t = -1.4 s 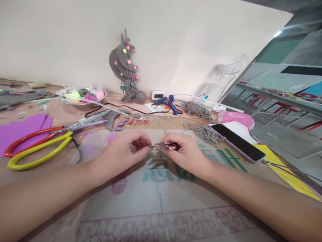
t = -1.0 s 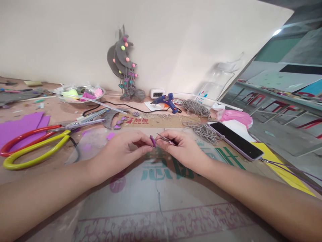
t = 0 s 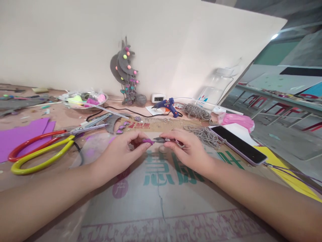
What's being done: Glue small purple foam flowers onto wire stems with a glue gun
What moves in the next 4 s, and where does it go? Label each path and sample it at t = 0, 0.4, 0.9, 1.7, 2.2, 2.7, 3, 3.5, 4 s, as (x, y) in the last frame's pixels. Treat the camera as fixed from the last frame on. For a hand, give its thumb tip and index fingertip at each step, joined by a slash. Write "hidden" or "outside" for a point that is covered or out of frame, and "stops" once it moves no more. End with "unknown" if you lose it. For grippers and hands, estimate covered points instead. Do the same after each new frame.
purple and grey foam flower: (148, 141) (148, 142) (148, 142) (148, 140) (150, 140) (154, 145) (155, 144) (154, 145) (153, 148)
small pink thread snips: (165, 141) (164, 141) (165, 141) (165, 140) (167, 143) (175, 142) (172, 141) (172, 142) (172, 146)
left hand: (150, 144)/(150, 144) (150, 144)/(150, 146) (149, 144)/(150, 147) (150, 142)/(150, 144) (149, 142)/(151, 144) (148, 146)/(155, 141) (150, 148)/(158, 138) (151, 146)/(153, 150) (151, 145)/(148, 153)
right hand: (166, 143)/(161, 138) (166, 144)/(161, 139) (165, 145)/(160, 140) (166, 143)/(160, 137) (161, 152)/(163, 140) (162, 142)/(161, 154) (159, 143)/(159, 149) (160, 143)/(162, 150) (158, 147)/(158, 153)

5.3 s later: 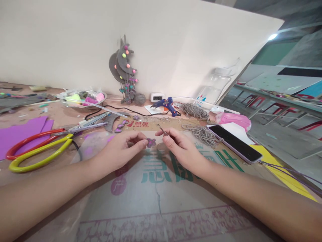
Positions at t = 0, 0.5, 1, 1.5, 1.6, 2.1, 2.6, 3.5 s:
purple and grey foam flower: (150, 143) (150, 138) (150, 139) (150, 140) (150, 140) (151, 146) (149, 141) (139, 127)
small pink thread snips: (166, 134) (166, 135) (165, 137) (165, 135) (167, 134) (164, 134) (164, 134) (177, 130)
short piece of grey twine: hidden hidden hidden hidden hidden hidden (161, 147) (162, 140)
left hand: (148, 141)/(145, 150) (148, 139)/(147, 142) (147, 139)/(147, 143) (148, 140)/(147, 143) (148, 140)/(147, 144) (146, 145)/(148, 146) (146, 141)/(147, 144) (139, 126)/(138, 132)
right hand: (163, 136)/(157, 135) (163, 138)/(157, 133) (162, 140)/(155, 134) (163, 138)/(157, 133) (164, 136)/(159, 129) (163, 137)/(156, 127) (163, 138)/(157, 128) (170, 122)/(171, 138)

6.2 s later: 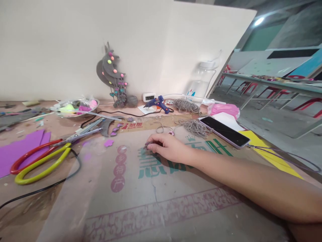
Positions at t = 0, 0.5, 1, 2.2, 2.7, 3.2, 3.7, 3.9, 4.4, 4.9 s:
purple and grey foam flower: (147, 145) (145, 146) (147, 140) (142, 140) (145, 144) stops
small pink thread snips: (171, 134) (171, 134) (171, 134) (171, 134) (171, 134) (171, 134) (171, 134) (171, 134) (146, 136) (142, 136)
short piece of grey twine: (163, 130) (163, 130) (163, 130) (160, 126) (159, 128) (159, 129) (156, 124) (159, 122) (155, 125) (173, 127)
right hand: (148, 146)/(147, 149) (148, 146)/(147, 149) (149, 142)/(151, 145) (168, 120)/(166, 121) (169, 126)/(168, 128) (168, 129)/(168, 129) (170, 122)/(160, 115) (173, 120)/(166, 117) (160, 129)/(155, 123) (194, 131)/(181, 128)

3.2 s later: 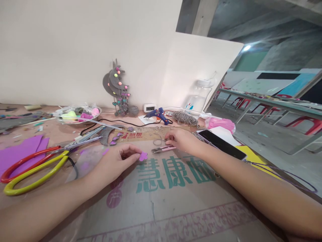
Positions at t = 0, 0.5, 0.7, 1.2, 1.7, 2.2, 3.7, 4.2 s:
purple and grey foam flower: (143, 157) (142, 156) (142, 157) (142, 158) (142, 156) (142, 159) (140, 164) (140, 164)
small pink thread snips: (164, 149) (164, 149) (164, 149) (146, 147) (143, 147) stops
short piece of grey twine: (158, 140) (156, 136) (159, 134) (155, 137) (173, 139) (160, 137) (164, 134) (162, 135)
right hand: (167, 141)/(167, 140) (170, 134)/(160, 127) (172, 132)/(166, 129) (159, 141)/(154, 134) (193, 145)/(180, 141) (163, 142)/(163, 140) (172, 133)/(168, 133) (171, 134)/(167, 134)

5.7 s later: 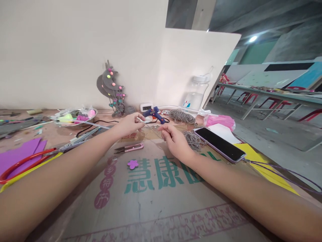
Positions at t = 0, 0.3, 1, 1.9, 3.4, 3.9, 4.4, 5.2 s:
short piece of grey twine: (155, 130) (153, 127) hidden (192, 119) (161, 129) (162, 141) (148, 138) (138, 154)
left hand: (144, 125)/(145, 123) (137, 125)/(142, 128) (174, 164)/(178, 162) (169, 158)/(171, 142) (153, 139)/(163, 129) (157, 141)/(155, 149) (129, 146)/(125, 154) (135, 153)/(138, 153)

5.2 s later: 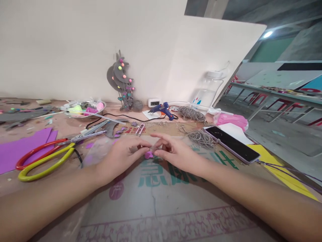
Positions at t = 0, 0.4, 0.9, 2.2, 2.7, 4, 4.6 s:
short piece of grey twine: (152, 149) (152, 144) (154, 146) (161, 144) stops
left hand: (149, 148)/(151, 148) (142, 142)/(148, 138) (149, 148)/(153, 146) (128, 125)/(131, 135) (136, 128)/(134, 133) (139, 134)/(144, 130) (148, 153)/(148, 151)
right hand: (156, 152)/(151, 140) (161, 143)/(158, 148) (159, 145)/(157, 150) (165, 138)/(164, 144) stops

